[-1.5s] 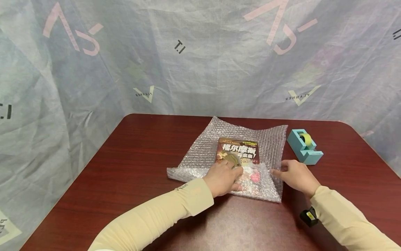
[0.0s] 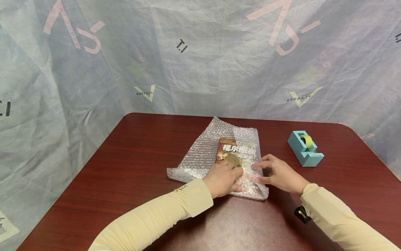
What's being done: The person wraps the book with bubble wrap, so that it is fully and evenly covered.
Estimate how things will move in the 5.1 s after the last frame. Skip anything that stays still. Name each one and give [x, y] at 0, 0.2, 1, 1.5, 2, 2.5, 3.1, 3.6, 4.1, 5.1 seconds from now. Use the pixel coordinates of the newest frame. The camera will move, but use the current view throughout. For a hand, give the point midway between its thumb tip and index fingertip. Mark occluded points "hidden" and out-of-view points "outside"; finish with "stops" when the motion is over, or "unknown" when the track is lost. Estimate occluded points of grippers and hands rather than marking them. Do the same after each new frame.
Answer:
clear bubble wrap sheet: [223, 160] [223, 160] [224, 160] [230, 165] [229, 162] [229, 161] [229, 163] [229, 164] [229, 166] [228, 169]
left hand: [240, 184] [240, 184] [239, 184] [238, 161] [216, 135] [213, 128] [219, 133] [226, 130] [231, 139] [235, 150]

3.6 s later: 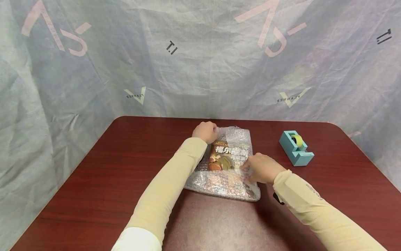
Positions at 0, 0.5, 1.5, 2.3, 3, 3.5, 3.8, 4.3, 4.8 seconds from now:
left hand: [219, 132] [224, 140] [228, 151] [228, 153] [228, 154] [228, 154] [229, 154] [229, 155] [231, 152]
right hand: [244, 178] [244, 178] [244, 178] [239, 167] [239, 161] [240, 162] [238, 161] stops

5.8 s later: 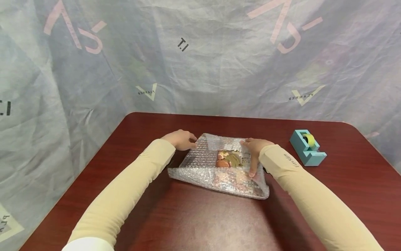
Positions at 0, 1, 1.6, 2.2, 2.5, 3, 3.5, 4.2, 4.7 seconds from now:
clear bubble wrap sheet: [223, 168] [223, 168] [223, 168] [224, 167] [225, 167] [231, 167] [236, 167] [239, 167] [242, 167]
left hand: [197, 143] [186, 158] [185, 161] [193, 154] [199, 151] [214, 149] [228, 154] [241, 164] [242, 168]

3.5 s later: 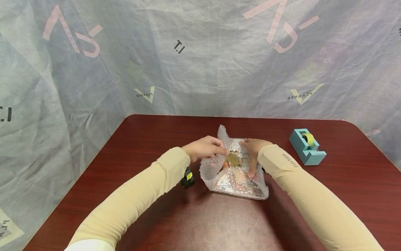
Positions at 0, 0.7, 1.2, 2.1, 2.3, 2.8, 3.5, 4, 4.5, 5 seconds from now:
clear bubble wrap sheet: [234, 168] [239, 168] stops
left hand: [227, 155] [239, 165] [241, 169] [244, 171] [245, 172] [241, 169] [239, 173] [240, 172] [244, 171] [244, 171]

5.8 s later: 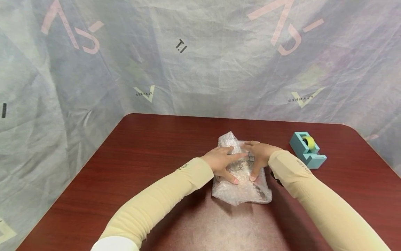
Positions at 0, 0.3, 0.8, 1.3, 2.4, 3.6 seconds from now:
left hand: [243, 168] [236, 168] [235, 167] [236, 167] [241, 172] [244, 175]
right hand: [246, 162] [244, 164] [244, 165] [243, 166] [246, 167] [271, 151]

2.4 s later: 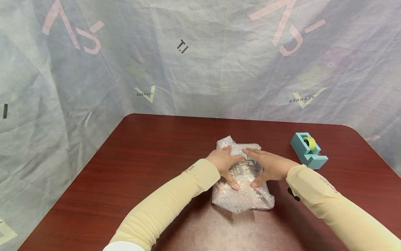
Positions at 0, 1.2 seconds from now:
right hand: [247, 167] [272, 152]

